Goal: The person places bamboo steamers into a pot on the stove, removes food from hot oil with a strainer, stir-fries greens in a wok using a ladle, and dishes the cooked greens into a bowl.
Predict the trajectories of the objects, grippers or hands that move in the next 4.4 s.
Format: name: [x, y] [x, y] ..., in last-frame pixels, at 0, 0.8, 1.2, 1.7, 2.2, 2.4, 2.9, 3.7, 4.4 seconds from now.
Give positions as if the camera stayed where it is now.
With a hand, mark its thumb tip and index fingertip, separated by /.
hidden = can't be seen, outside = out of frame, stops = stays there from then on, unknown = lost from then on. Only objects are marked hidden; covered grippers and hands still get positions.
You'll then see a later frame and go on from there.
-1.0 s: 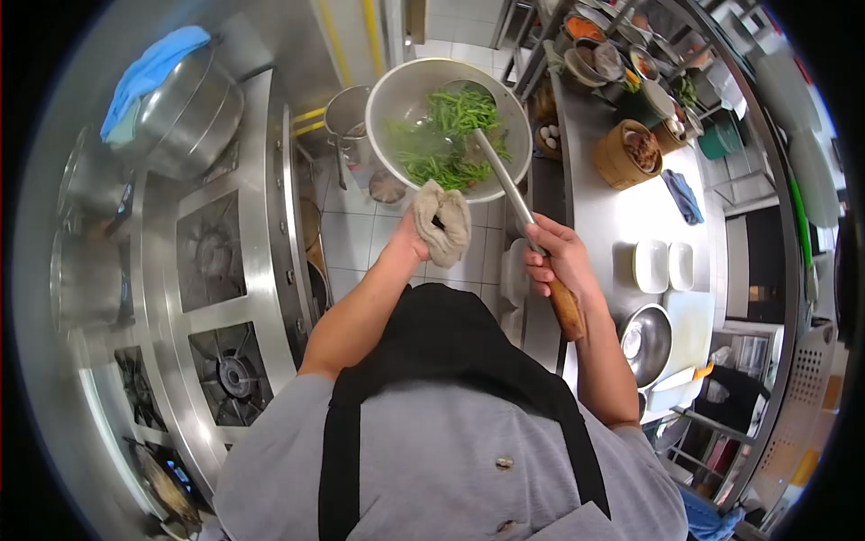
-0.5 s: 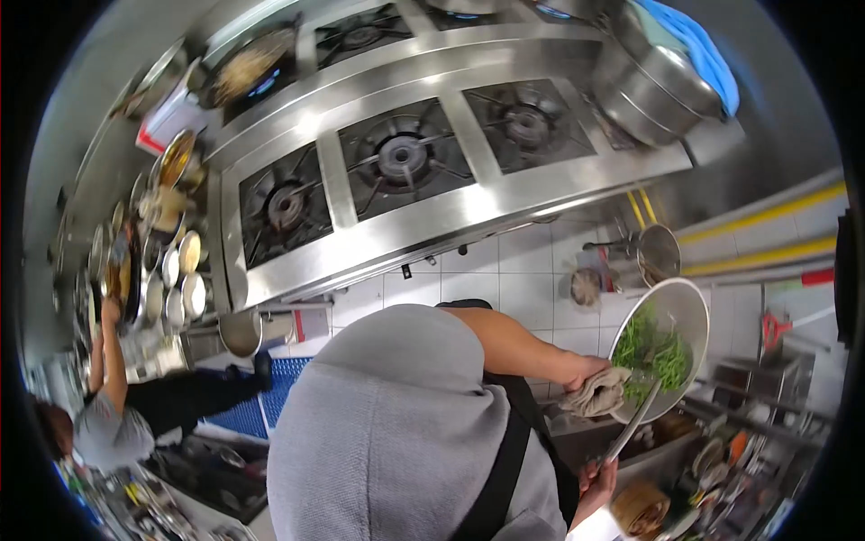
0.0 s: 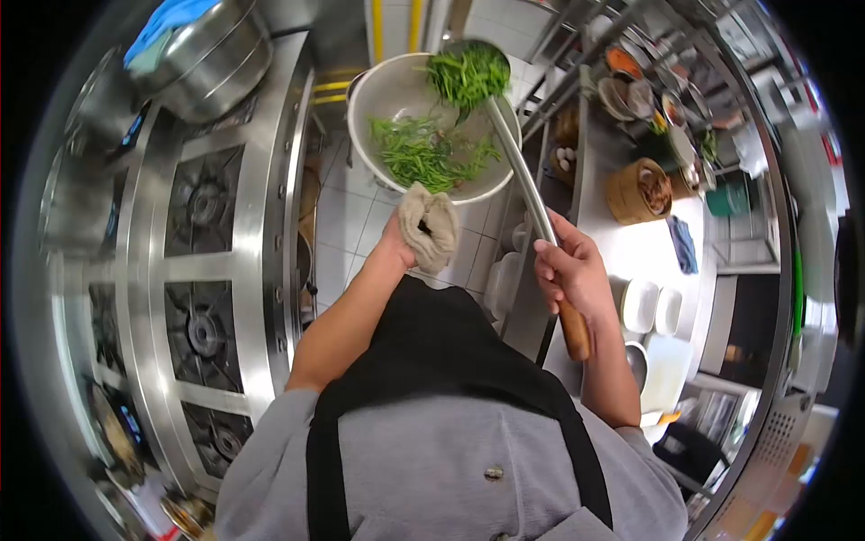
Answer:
metal wok: [434, 128] [494, 137] [506, 149] [545, 176] [547, 171] [551, 173] [538, 161] [430, 157] [435, 173]
long ladle with wooden handle: [522, 173] [552, 206] [551, 241] [621, 313] [626, 361] [627, 364] [637, 339] [497, 241] [510, 222]
beige cloth: [428, 226] [453, 221] [457, 233] [466, 243] [463, 240] [468, 238] [464, 242] [399, 256] [409, 258]
pile of stir-fried greens: [423, 151] [479, 155] [486, 172] [526, 193] [527, 186] [529, 186] [518, 179] [437, 205] [442, 212]
portion of stir-fried greens: [468, 76] [532, 97] [530, 150] [634, 208] [653, 313] [638, 304] stops
left hand: [430, 187]/[430, 197] [457, 183]/[469, 192] [466, 196]/[480, 208] [486, 214]/[488, 226] [485, 209]/[490, 222] [488, 206]/[500, 220] [480, 208]/[480, 221] [398, 212]/[416, 224] [410, 218]/[422, 227]
right hand: [539, 240]/[533, 208] [546, 275]/[561, 241] [550, 291]/[545, 268] [607, 370]/[607, 347] [596, 385]/[613, 376] [594, 397]/[619, 386] [575, 388]/[611, 377] [545, 324]/[529, 275] [532, 303]/[530, 257]

